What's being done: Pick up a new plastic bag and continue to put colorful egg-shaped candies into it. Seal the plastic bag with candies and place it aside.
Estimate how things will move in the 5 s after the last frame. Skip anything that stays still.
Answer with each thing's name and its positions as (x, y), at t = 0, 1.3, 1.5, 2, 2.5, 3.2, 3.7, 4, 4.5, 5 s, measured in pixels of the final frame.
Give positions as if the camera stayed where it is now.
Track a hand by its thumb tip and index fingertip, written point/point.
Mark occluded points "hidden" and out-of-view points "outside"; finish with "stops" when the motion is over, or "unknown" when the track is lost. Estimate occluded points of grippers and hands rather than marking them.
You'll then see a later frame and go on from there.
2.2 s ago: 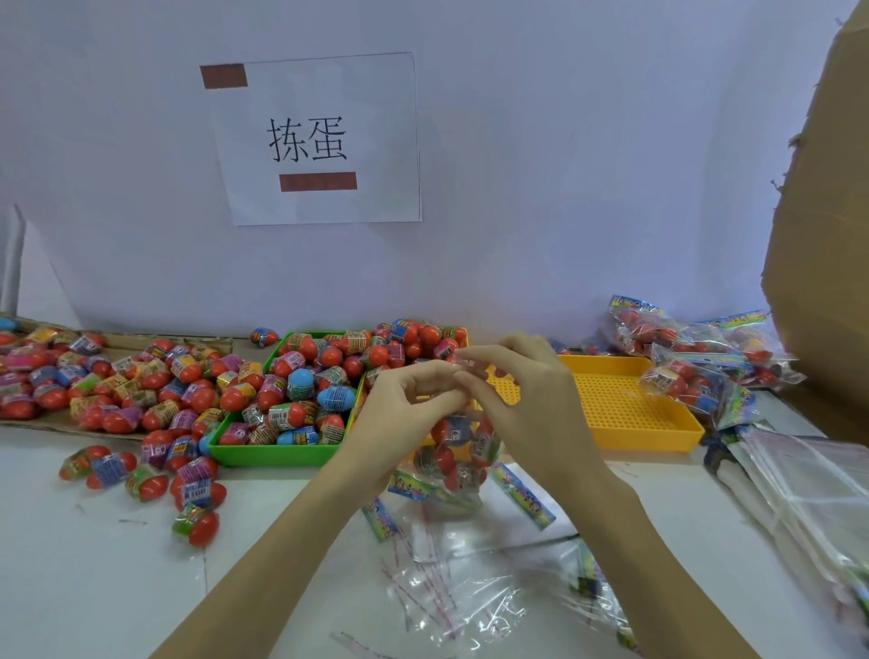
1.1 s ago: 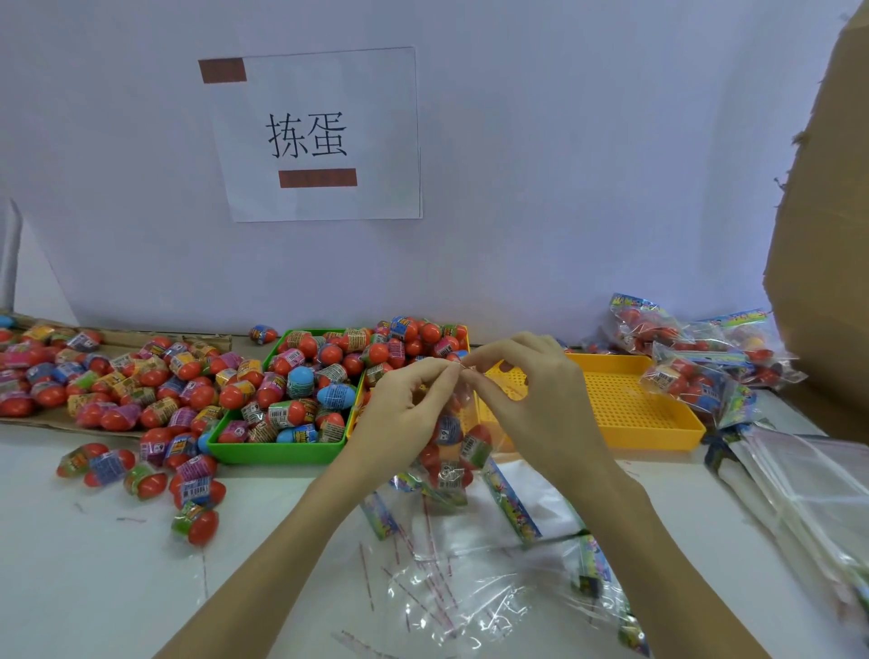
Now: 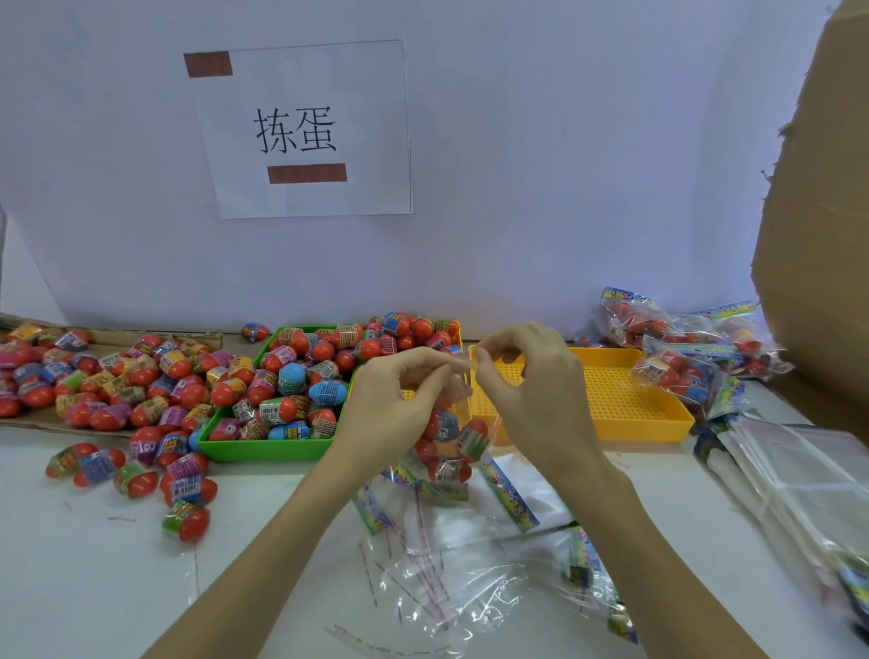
clear plastic bag of egg candies: (443, 432) (421, 400) (416, 398) (428, 402) (453, 415) (466, 418) (459, 420) (455, 423) (455, 421) (452, 414)
left hand: (441, 369)/(461, 364) (386, 344)/(404, 337) (383, 345)/(399, 336) (399, 343)/(413, 335) (418, 346)/(434, 348) (432, 382)/(434, 373) (423, 383)/(435, 367) (417, 383)/(429, 368) (408, 372)/(427, 368) (426, 376)/(427, 360)
right hand: (484, 354)/(485, 357) (618, 317)/(616, 322) (526, 353)/(521, 362) (500, 380)/(473, 378) (486, 367)/(479, 375) (499, 367)/(492, 374) (503, 376)/(493, 369) (504, 380)/(491, 376) (517, 386)/(494, 383) (491, 381)/(488, 379)

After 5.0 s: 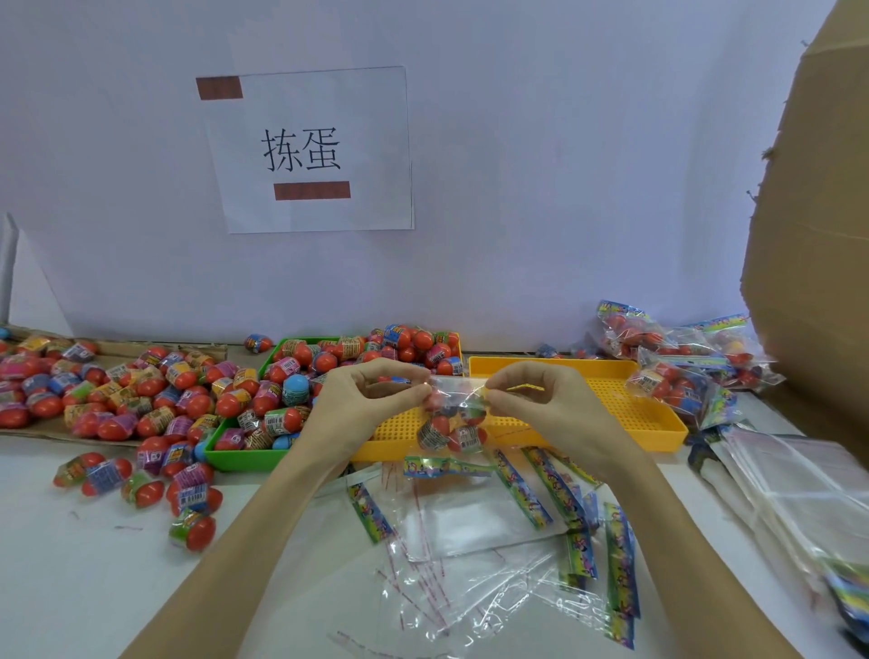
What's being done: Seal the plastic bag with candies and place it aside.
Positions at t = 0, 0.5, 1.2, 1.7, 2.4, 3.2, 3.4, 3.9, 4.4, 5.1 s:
clear plastic bag of egg candies: (452, 424) (450, 408) (465, 396) (460, 396) (452, 381) (455, 386) (445, 394) (427, 368) (426, 369) (436, 369)
left hand: (427, 387)/(428, 371) (425, 374)/(423, 349) unknown
right hand: (490, 391)/(487, 390) (483, 386)/(474, 371) (497, 369)/(490, 375) (494, 367)/(479, 373) (513, 347)/(487, 354) (492, 371)/(471, 385) (484, 376)/(472, 396) (484, 355)/(462, 391) (457, 401)/(449, 419) (455, 405)/(440, 420)

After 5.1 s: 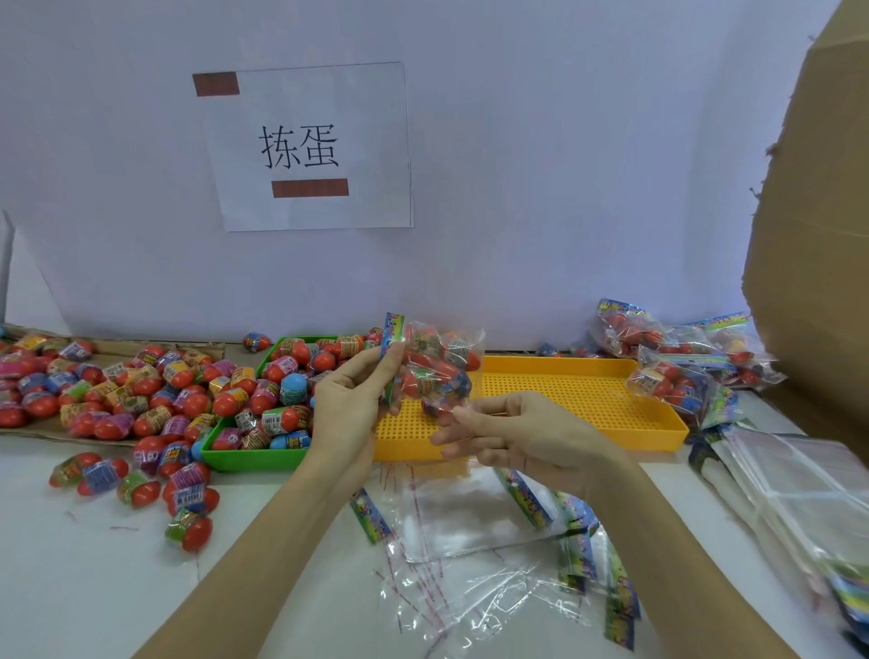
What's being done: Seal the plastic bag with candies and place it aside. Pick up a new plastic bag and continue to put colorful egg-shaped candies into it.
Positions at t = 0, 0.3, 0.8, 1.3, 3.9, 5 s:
clear plastic bag of egg candies: (433, 368) (436, 376) (590, 316) (727, 337) stops
clear plastic bag with colorful header: (472, 510) (472, 510) (472, 510) (472, 510) (444, 430) (447, 398)
left hand: (398, 349)/(404, 351) (407, 353)/(414, 359) (397, 349)/(417, 368) (492, 458)/(489, 445) (467, 433)/(463, 393) (478, 420)/(453, 372)
right hand: (453, 404)/(438, 420) (470, 391)/(460, 405) (613, 334)/(595, 342) (533, 373)/(531, 365) (454, 378)/(466, 385) (466, 363)/(470, 372)

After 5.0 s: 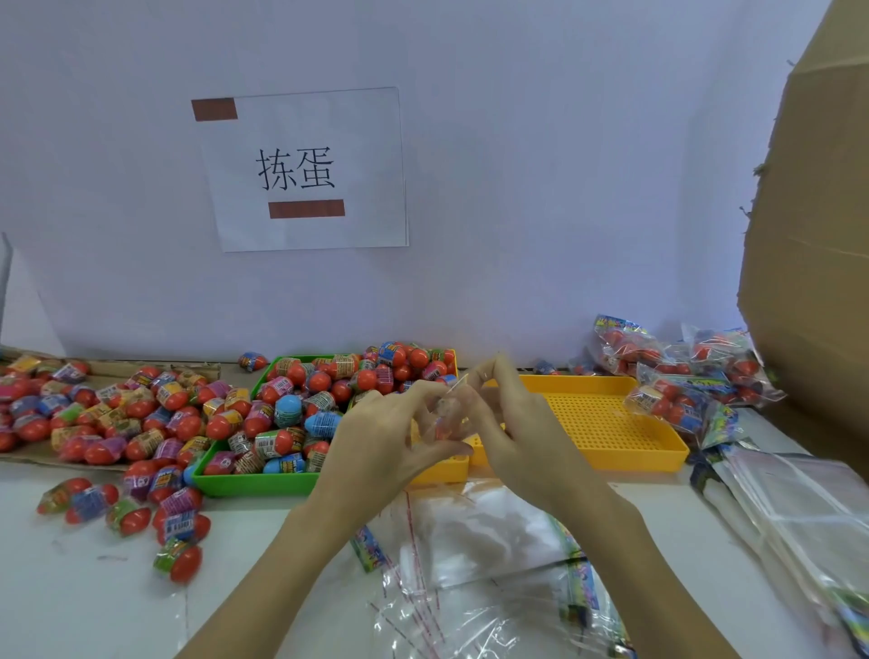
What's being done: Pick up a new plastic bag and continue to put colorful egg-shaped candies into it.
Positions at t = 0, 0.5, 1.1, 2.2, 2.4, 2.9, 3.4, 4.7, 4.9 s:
clear plastic bag with colorful header: (443, 421) (430, 421) (434, 431) (463, 479) (457, 474) (449, 462) (448, 447) (442, 412) (463, 398)
red egg candy with blue wrapper: hidden hidden hidden (425, 368) (437, 376) (444, 411) (439, 406) (427, 420) (454, 411)
left hand: (474, 443)/(449, 394) (458, 421)/(438, 397) (377, 362)/(428, 395) (418, 375)/(420, 347) (431, 386)/(433, 357) (438, 393)/(449, 373) (450, 414)/(445, 388) (412, 369)/(384, 331) (379, 377)/(383, 365)
right hand: (461, 385)/(466, 394) (463, 385)/(468, 392) (493, 380)/(475, 384) (458, 417)/(442, 413) (452, 413)/(442, 412) (456, 404)/(452, 402) (461, 398)/(458, 399) (447, 417)/(443, 411) (472, 407)/(468, 403)

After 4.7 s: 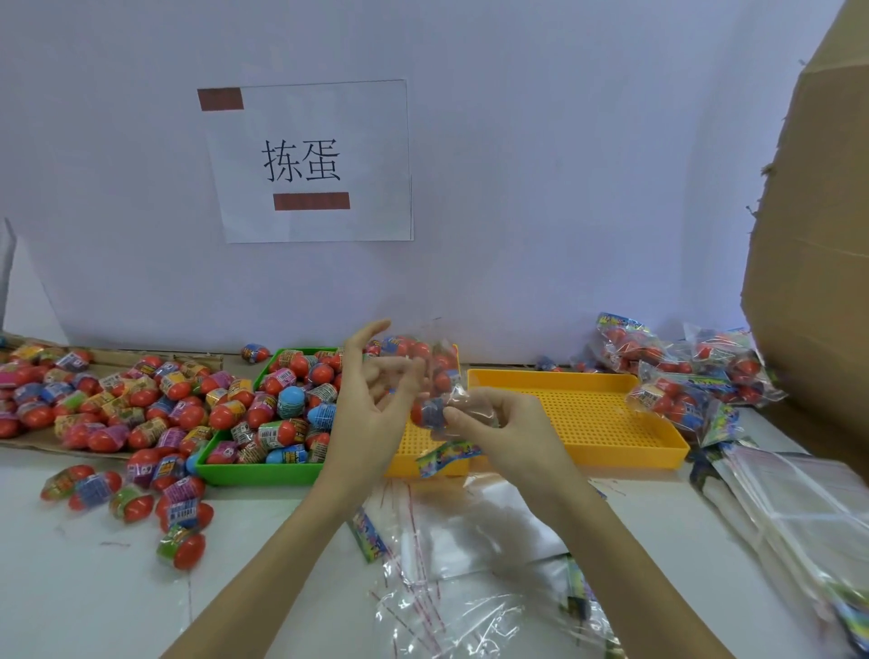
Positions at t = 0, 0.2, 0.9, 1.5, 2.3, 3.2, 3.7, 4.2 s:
clear plastic bag with colorful header: (445, 405) (466, 391) (486, 392) (450, 412) (456, 407) (449, 411) (462, 405) (456, 412)
red egg candy with blue wrapper: (429, 413) (456, 405) (473, 402) (446, 428) (450, 416) (443, 424) (448, 416) (445, 416)
red wrapped egg candy: hidden hidden hidden (391, 343) (417, 356) (443, 394) (454, 385) (456, 398)
left hand: (415, 361)/(389, 324) (382, 370)/(387, 358) (400, 384)/(393, 380) (383, 341)/(382, 324) (440, 375)/(415, 347) (447, 370)/(420, 331) (446, 391)/(448, 374) (444, 390)/(450, 373)
right hand: (450, 410)/(445, 404) (475, 401)/(470, 397) (493, 394)/(486, 382) (467, 411)/(450, 405) (474, 402)/(450, 389) (461, 386)/(454, 382) (465, 374)/(490, 321) (462, 379)/(469, 378)

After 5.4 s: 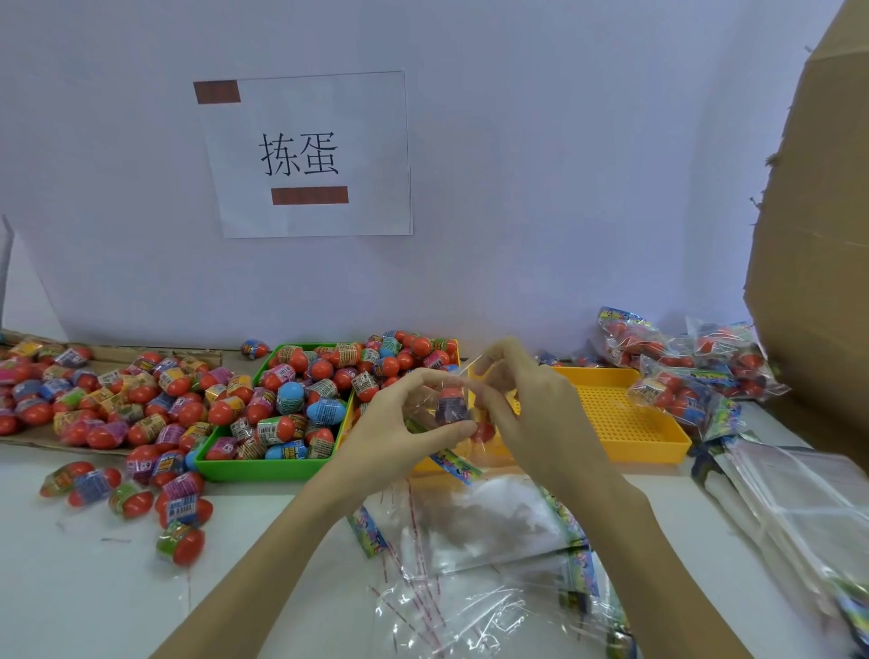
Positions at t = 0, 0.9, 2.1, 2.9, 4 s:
clear plastic bag with colorful header: (462, 414) (445, 387) (478, 392) (457, 429) (452, 420)
red egg candy with blue wrapper: (452, 408) (426, 387) (465, 412) (457, 450) (453, 440)
red wrapped egg candy: (482, 427) hidden (497, 414) (472, 430) hidden
red egg candy with yellow wrapper: hidden hidden hidden (398, 346) (410, 361)
left hand: (475, 417)/(465, 377) (464, 401)/(440, 365) (396, 408)/(371, 428) (414, 347)/(398, 322) (415, 370)/(418, 350)
right hand: (470, 380)/(477, 375) (472, 369)/(459, 372) (493, 372)/(483, 376) (459, 401)/(461, 392) (459, 394)/(456, 385)

